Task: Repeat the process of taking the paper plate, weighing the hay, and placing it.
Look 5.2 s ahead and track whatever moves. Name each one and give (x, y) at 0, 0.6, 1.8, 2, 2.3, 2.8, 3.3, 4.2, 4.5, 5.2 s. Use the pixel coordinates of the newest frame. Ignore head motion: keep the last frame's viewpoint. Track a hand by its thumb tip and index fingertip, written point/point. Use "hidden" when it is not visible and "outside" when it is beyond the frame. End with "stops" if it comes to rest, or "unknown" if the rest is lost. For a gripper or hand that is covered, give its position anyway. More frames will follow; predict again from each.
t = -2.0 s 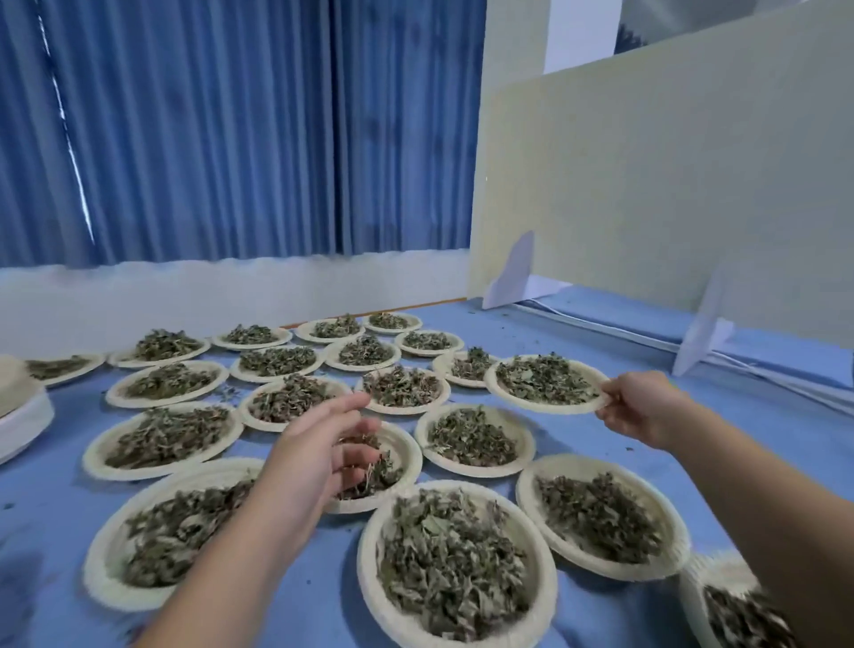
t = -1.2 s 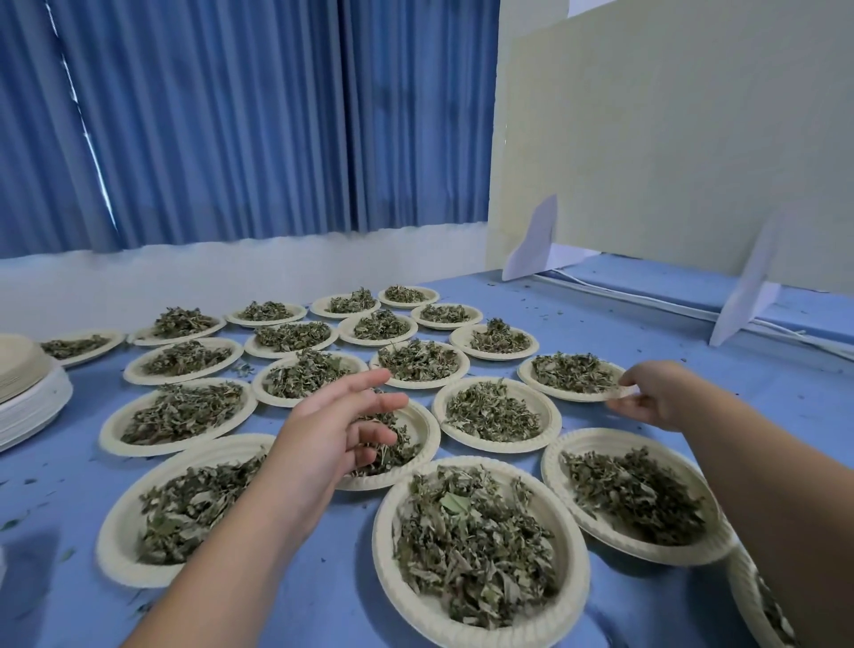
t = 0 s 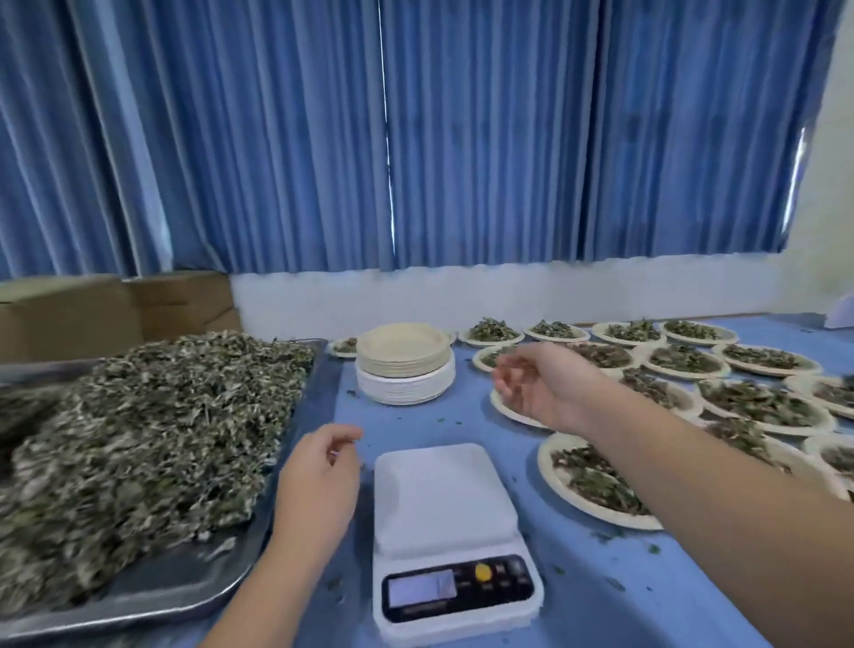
beige paper plate: (402, 342) (390, 341) (425, 420) (431, 463) (445, 489) stops
left hand: (345, 440)/(364, 428) (350, 446)/(363, 453) (337, 426)/(354, 424) (355, 453)/(364, 451) (356, 462)/(359, 440) (273, 415)/(282, 437) (272, 452)/(259, 464) (282, 515)/(257, 497) (274, 519)/(250, 505) (274, 527)/(245, 530)
right hand: (503, 365)/(500, 366) (398, 363)/(398, 358) (482, 416)/(462, 417) (495, 447)/(473, 451) (507, 459)/(471, 448) (487, 432)/(484, 415) (494, 425)/(488, 417) (513, 581)/(559, 619) (512, 584)/(565, 624) (535, 526)/(543, 544)

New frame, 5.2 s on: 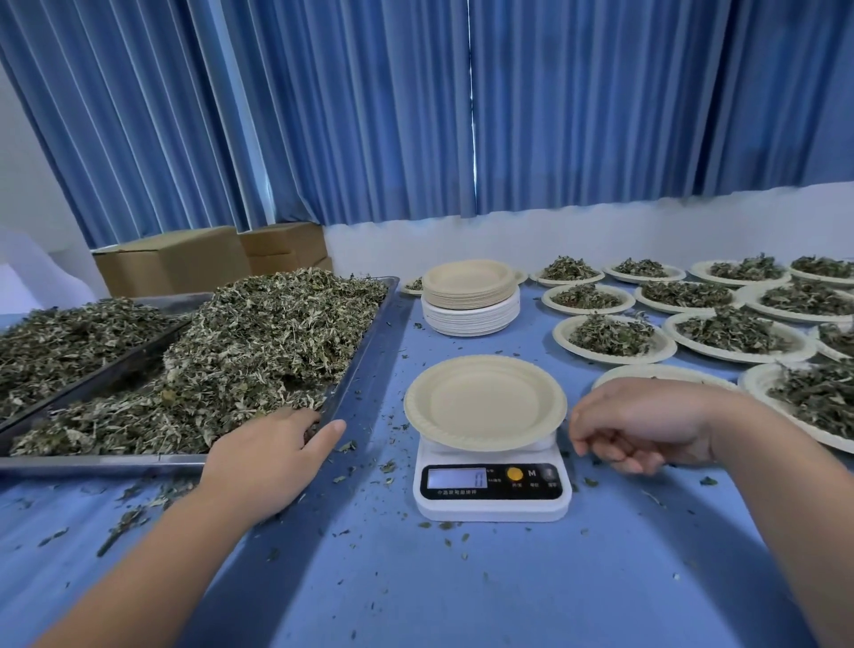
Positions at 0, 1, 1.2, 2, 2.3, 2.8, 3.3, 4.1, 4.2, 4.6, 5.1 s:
handful of dried leaves: (302, 430) (374, 294) (455, 307) (487, 395) (487, 395) (487, 395) (487, 395) (487, 395) (487, 395) hidden hidden
handful of dried leaves: hidden hidden hidden hidden hidden hidden (298, 440) (332, 350) (370, 328) (464, 376) (470, 379)
left hand: (341, 417)/(322, 421) (398, 271)/(396, 298) (486, 294)/(472, 315) (327, 392)/(310, 385) (331, 381)/(322, 386) (334, 391)/(327, 391) (336, 427)/(301, 461) (354, 308)/(348, 338) (387, 283)/(373, 311) (481, 305)/(454, 319) (430, 308)/(431, 330)
right hand: (579, 444)/(584, 459) (564, 419)/(588, 439) (563, 417)/(580, 437) (577, 426)/(598, 446) (575, 427)/(597, 446) (571, 430)/(594, 451) (567, 433)/(585, 453) (564, 430)/(573, 454) stops

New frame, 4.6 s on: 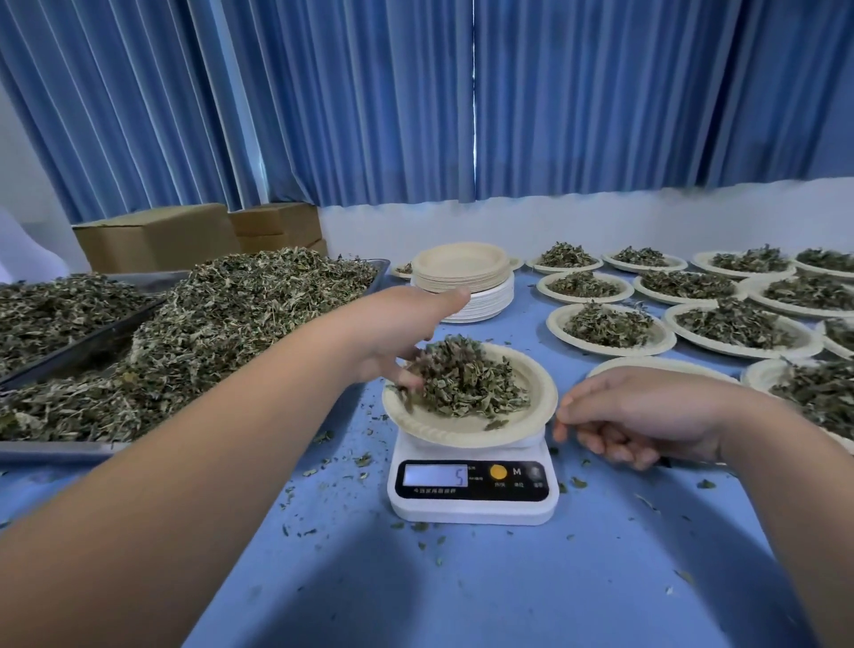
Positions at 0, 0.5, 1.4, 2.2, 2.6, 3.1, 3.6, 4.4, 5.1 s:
beige paper plate: (470, 394) (470, 394) (470, 394) (470, 394) (470, 394) (470, 394) (470, 394) (465, 395) (567, 354)
pinch of dried leaves: hidden hidden hidden (450, 332) (433, 338) (346, 303) hidden hidden hidden
left hand: (470, 288)/(442, 304) (414, 291)/(415, 315) (416, 314)/(440, 313) (447, 317)/(461, 313) (425, 320)/(433, 331) (339, 292)/(345, 290) (298, 350)/(288, 330) (399, 374)/(398, 393) (495, 358)/(513, 362)
right hand: (553, 422)/(558, 449) (555, 423)/(563, 450) (578, 368)/(571, 383) (569, 358)/(563, 374) (566, 362)/(562, 379) (565, 365)/(558, 381) (567, 365)/(559, 381) (539, 374)/(546, 400) (649, 374)/(631, 364)

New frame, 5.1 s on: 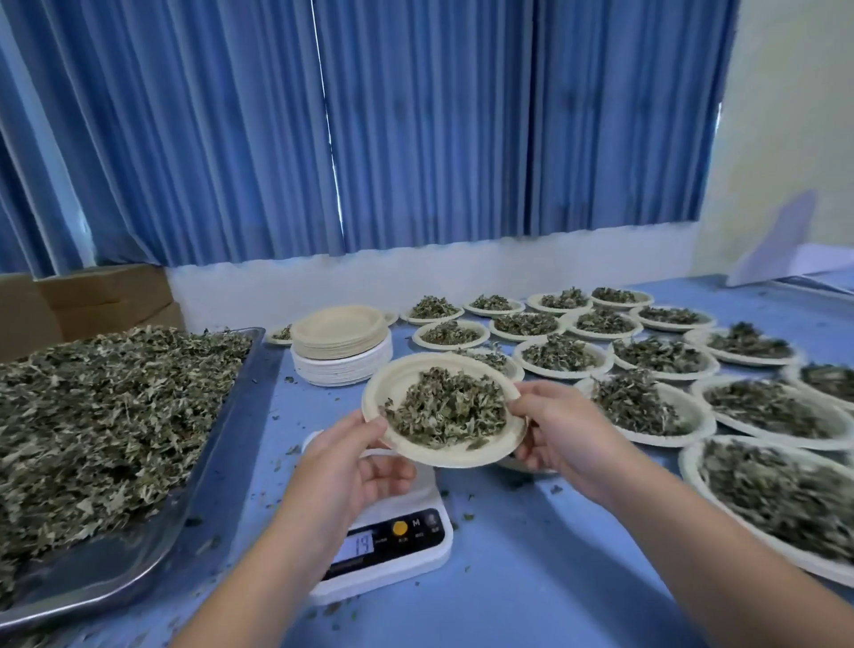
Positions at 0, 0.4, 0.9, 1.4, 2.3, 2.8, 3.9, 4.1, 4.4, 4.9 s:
beige paper plate: (444, 409) (655, 369) outside outside outside hidden hidden hidden hidden hidden
left hand: (387, 422)/(403, 422) (573, 394)/(591, 393) (776, 386)/(805, 376) (748, 380)/(783, 369) (544, 363)/(575, 352) (267, 430)/(284, 416) (280, 435)/(286, 429) stops
right hand: (508, 410)/(495, 403) (705, 375)/(692, 369) outside outside (801, 374)/(803, 393) (399, 367)/(402, 374) (344, 333)/(340, 337) (350, 332)/(344, 347) (352, 317)/(346, 327) (352, 321)/(349, 329)

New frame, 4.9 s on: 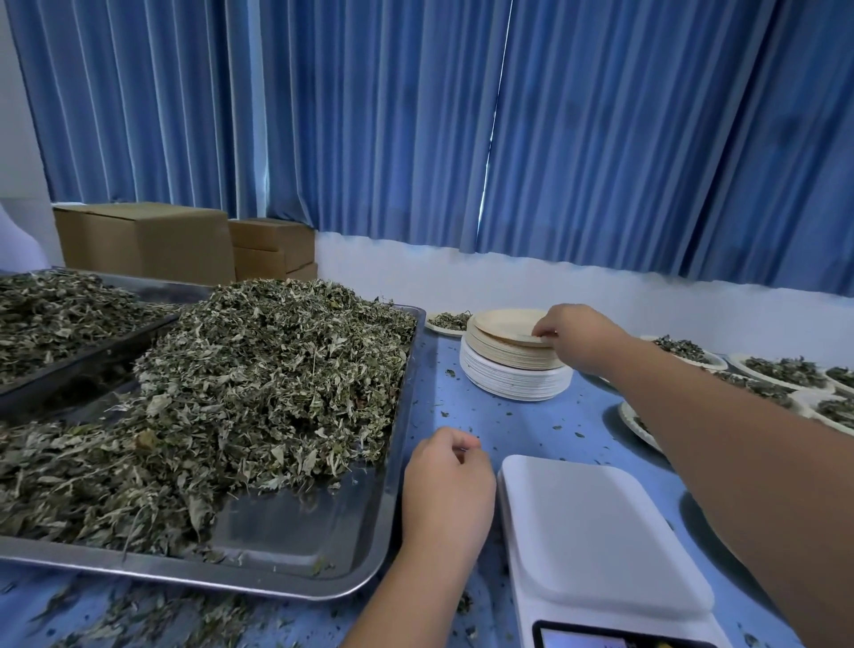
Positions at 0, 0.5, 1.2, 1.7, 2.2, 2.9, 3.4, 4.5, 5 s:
beige paper plate: (520, 326) (516, 317) (537, 322) (586, 471) (600, 520) (610, 523) stops
left hand: (469, 447)/(484, 441) (468, 445)/(483, 439) (468, 443)/(483, 436) (489, 438)/(513, 454) (491, 456)/(499, 470) (475, 439)/(487, 466) (372, 375)/(395, 376) (394, 422)/(382, 455) (411, 465)/(375, 455)
right hand: (551, 332)/(539, 340) (545, 318)/(545, 321) (594, 318)/(590, 304) (657, 471)/(647, 434) (664, 485)/(655, 446) (689, 450)/(683, 458) (693, 448)/(678, 451) (683, 448)/(673, 453) (692, 450)/(678, 456)

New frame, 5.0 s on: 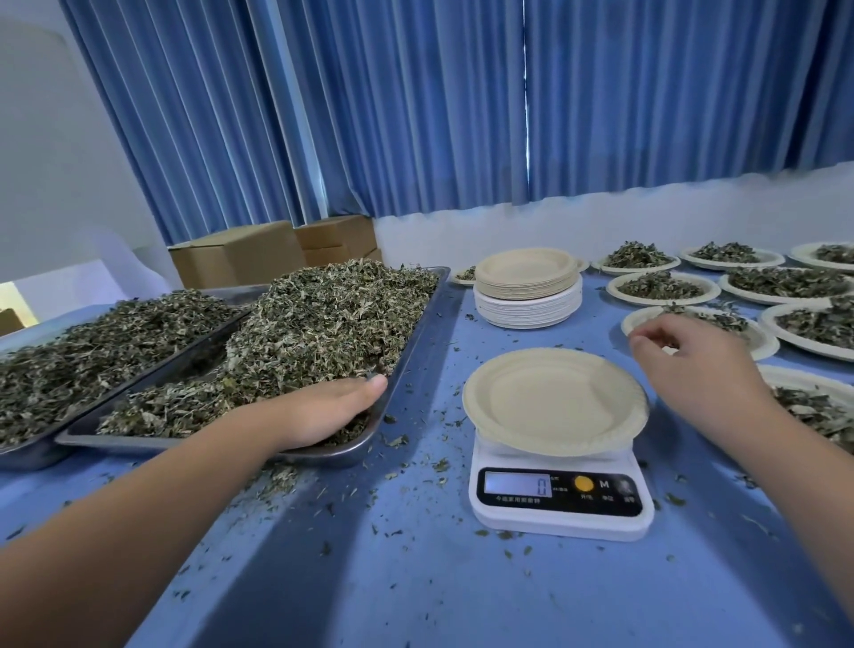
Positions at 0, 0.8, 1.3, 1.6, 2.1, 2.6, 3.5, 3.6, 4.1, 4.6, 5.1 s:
handful of dried leaves: (347, 422) (347, 417) (428, 324) (558, 335) (555, 399) stops
left hand: (387, 374)/(383, 380) (380, 413)/(360, 437) (452, 288)/(450, 316) (599, 325)/(581, 337) (438, 332)/(439, 343) (354, 401)/(349, 422) (340, 366)/(316, 370) (342, 375)/(313, 370) (347, 379)/(313, 381) (344, 372)/(315, 382) (391, 392)/(375, 406)

